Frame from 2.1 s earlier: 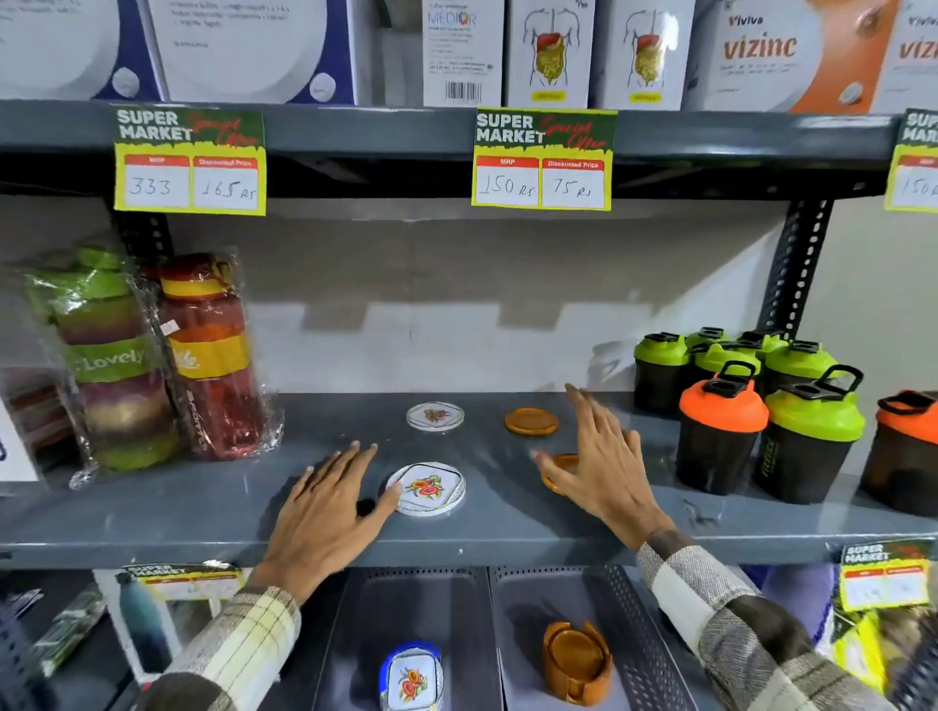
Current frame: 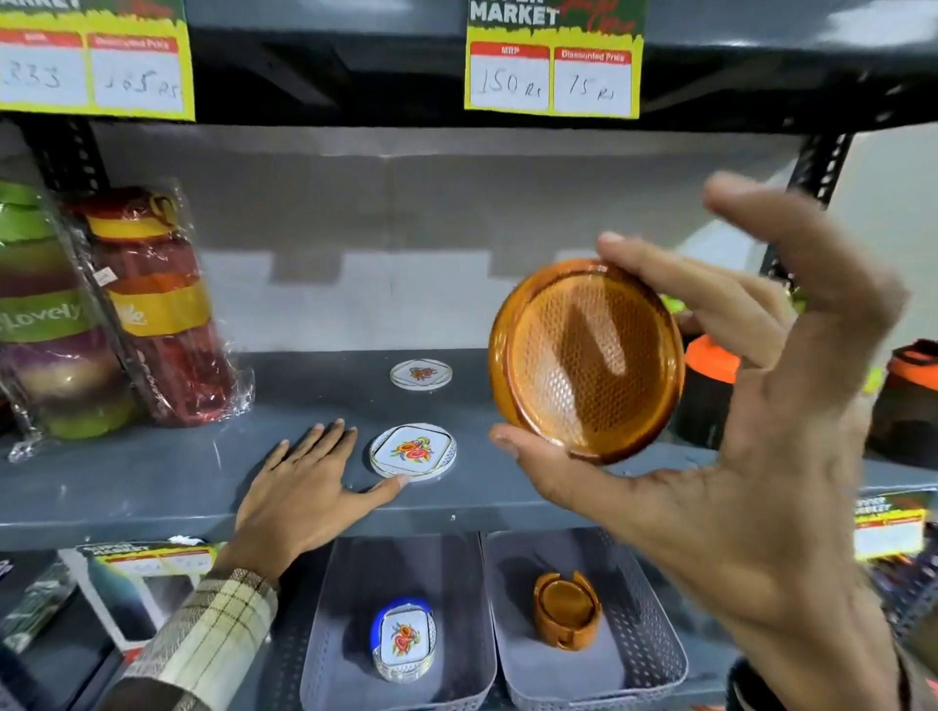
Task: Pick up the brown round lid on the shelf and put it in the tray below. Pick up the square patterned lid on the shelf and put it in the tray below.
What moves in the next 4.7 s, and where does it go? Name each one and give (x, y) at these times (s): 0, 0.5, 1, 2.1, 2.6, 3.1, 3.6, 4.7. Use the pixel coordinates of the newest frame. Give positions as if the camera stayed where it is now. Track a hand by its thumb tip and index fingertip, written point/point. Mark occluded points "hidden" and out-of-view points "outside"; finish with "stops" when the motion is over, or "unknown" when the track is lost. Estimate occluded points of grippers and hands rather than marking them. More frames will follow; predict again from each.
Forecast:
brown round lid: hidden (567, 615) (569, 600) stops
white square-patterned floral lid: (412, 450) (412, 450) (412, 450) (412, 450) (412, 450) (412, 450) (412, 450) (488, 302)
left hand: (401, 480)/(350, 417) (403, 483)/(352, 420) (400, 483)/(354, 420) (398, 481)/(356, 420) (401, 481)/(356, 419) (400, 482)/(353, 418) (402, 479)/(353, 415) (378, 459)/(354, 411)

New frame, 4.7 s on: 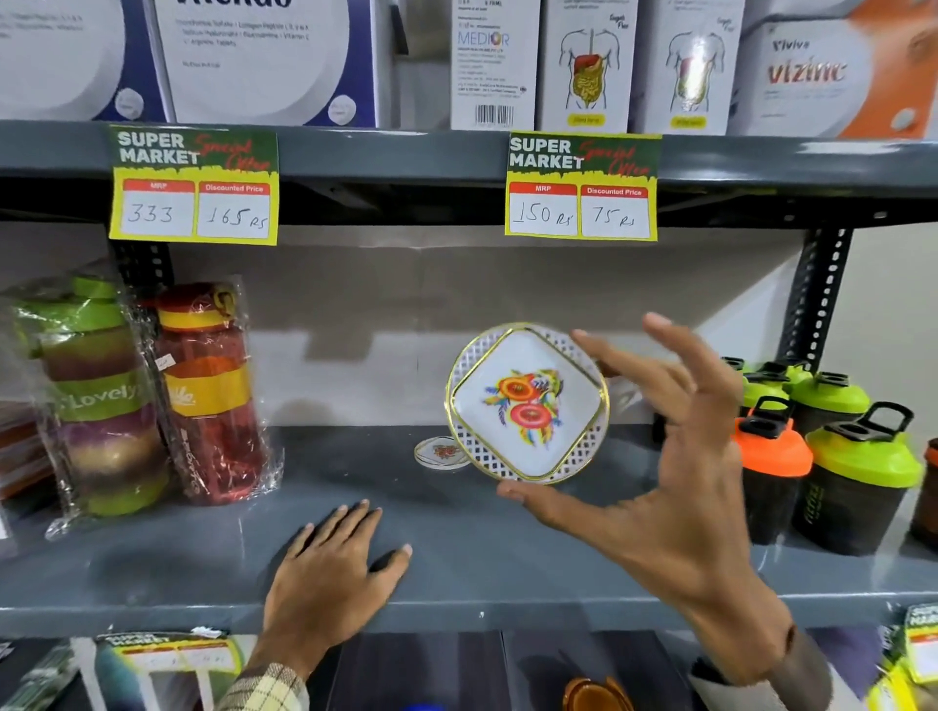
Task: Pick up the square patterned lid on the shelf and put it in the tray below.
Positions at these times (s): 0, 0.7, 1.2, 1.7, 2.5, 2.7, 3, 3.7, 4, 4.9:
white square-patterned floral lid: (526, 403) hidden hidden outside outside outside outside outside outside outside

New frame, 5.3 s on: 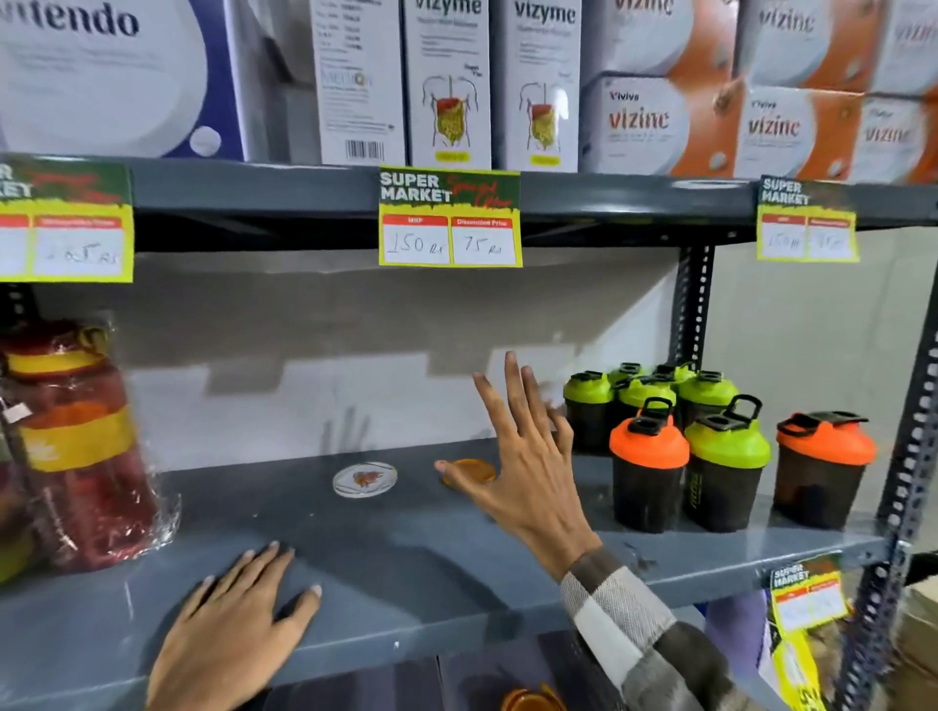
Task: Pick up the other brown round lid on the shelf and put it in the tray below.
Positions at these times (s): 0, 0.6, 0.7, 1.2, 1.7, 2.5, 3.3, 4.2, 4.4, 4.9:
brown round lid: (469, 472) (462, 478) (465, 468) (521, 408) (629, 406) (579, 674) outside (533, 707) outside outside
left hand: (319, 579)/(296, 521) (321, 610)/(300, 579) (319, 595)/(302, 536) (318, 589)/(293, 536) (315, 582)/(287, 534) (315, 587)/(292, 541) stops
right hand: (439, 464)/(481, 374) (449, 486)/(479, 428) (448, 482)/(481, 423) (485, 457)/(559, 364) (556, 467)/(705, 346) outside/(593, 569) outside/(557, 689) outside/(540, 680) outside/(536, 669) (564, 680)/(571, 620)

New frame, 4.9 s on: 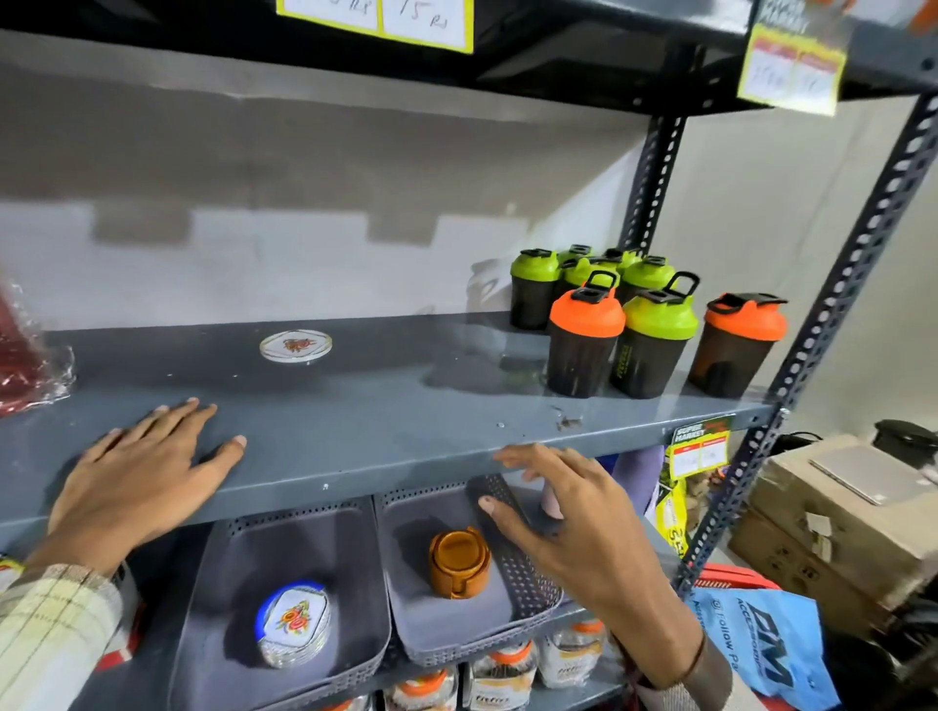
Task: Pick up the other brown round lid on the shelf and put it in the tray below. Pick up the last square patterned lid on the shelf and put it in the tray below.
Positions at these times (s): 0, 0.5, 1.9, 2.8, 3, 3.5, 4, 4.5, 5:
white square-patterned floral lid: (296, 346) (296, 346) (280, 349) (404, 244) (424, 235) (415, 256) (289, 604) (281, 622) (293, 626)
left hand: (239, 439)/(214, 399) (232, 437)/(209, 387) (236, 429)/(212, 377) (233, 437)/(209, 389) (240, 429)/(211, 383) (239, 432)/(210, 389) (238, 436)/(208, 399) stops
right hand: (483, 504)/(494, 458) (425, 345)/(458, 246) (264, 360)/(292, 347) (366, 330)/(407, 257) (379, 329)/(423, 251) (368, 359)/(414, 278) (293, 690)/(297, 601) (273, 658)/(293, 621) (282, 666)/(299, 614)

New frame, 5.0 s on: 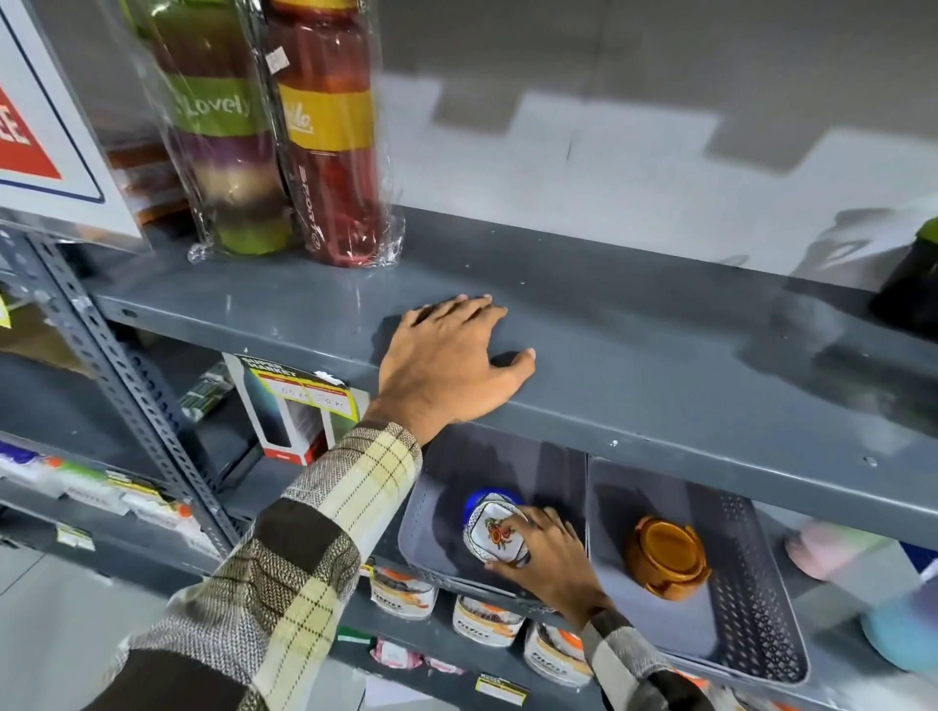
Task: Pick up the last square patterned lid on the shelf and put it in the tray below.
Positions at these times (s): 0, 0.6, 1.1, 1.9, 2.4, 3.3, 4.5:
right hand: (484, 562)/(502, 522) (494, 571)/(501, 519) (482, 571)/(494, 519) (492, 570)/(489, 504) (497, 564)/(474, 488) (602, 530)/(630, 462) (657, 586)/(662, 501)

